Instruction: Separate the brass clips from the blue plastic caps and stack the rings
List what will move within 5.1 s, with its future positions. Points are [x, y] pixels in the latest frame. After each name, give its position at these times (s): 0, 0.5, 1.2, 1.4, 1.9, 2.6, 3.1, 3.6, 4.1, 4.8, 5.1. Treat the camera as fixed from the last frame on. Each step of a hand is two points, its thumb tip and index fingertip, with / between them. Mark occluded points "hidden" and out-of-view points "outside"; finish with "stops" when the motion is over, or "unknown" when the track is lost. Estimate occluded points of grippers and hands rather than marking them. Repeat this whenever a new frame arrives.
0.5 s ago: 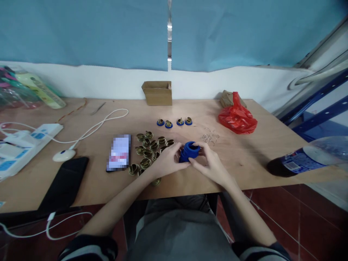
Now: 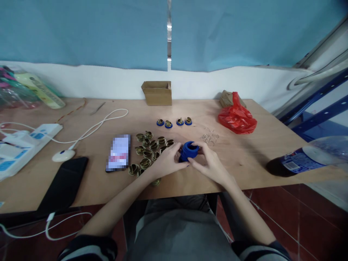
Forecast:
blue cap with brass clip: [188, 121] [188, 121] [188, 121] [188, 121] [188, 121] [188, 121] [188, 121] [188, 121] [189, 121] [191, 114] [189, 108]
left hand: [188, 162]/[184, 155] [187, 163]/[187, 151] [187, 163]/[187, 151] [187, 164]/[187, 150] [190, 166]/[188, 145] [177, 144]/[176, 134] [167, 150]/[168, 148] [173, 126]/[176, 123] [176, 124]/[179, 121] [178, 123]/[179, 121] [183, 106]/[187, 113]
right hand: [190, 160]/[190, 145] [188, 161]/[188, 147] [185, 160]/[188, 148] [185, 161]/[188, 147] [185, 162]/[190, 145] [212, 145]/[209, 141] [204, 147]/[204, 151] [196, 126]/[192, 120] [188, 122]/[186, 118] [190, 116]/[186, 112] [189, 112]/[186, 105]

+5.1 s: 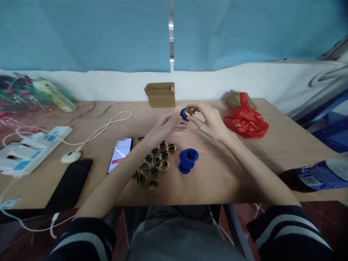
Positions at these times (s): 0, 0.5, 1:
blue cap with brass clip: [186, 113] [180, 130] [181, 134]
left hand: [181, 111]/[186, 117] [185, 130]/[185, 124] [185, 137]/[185, 128]
right hand: [188, 117]/[186, 109] [188, 129]/[184, 119] [187, 134]/[188, 127]

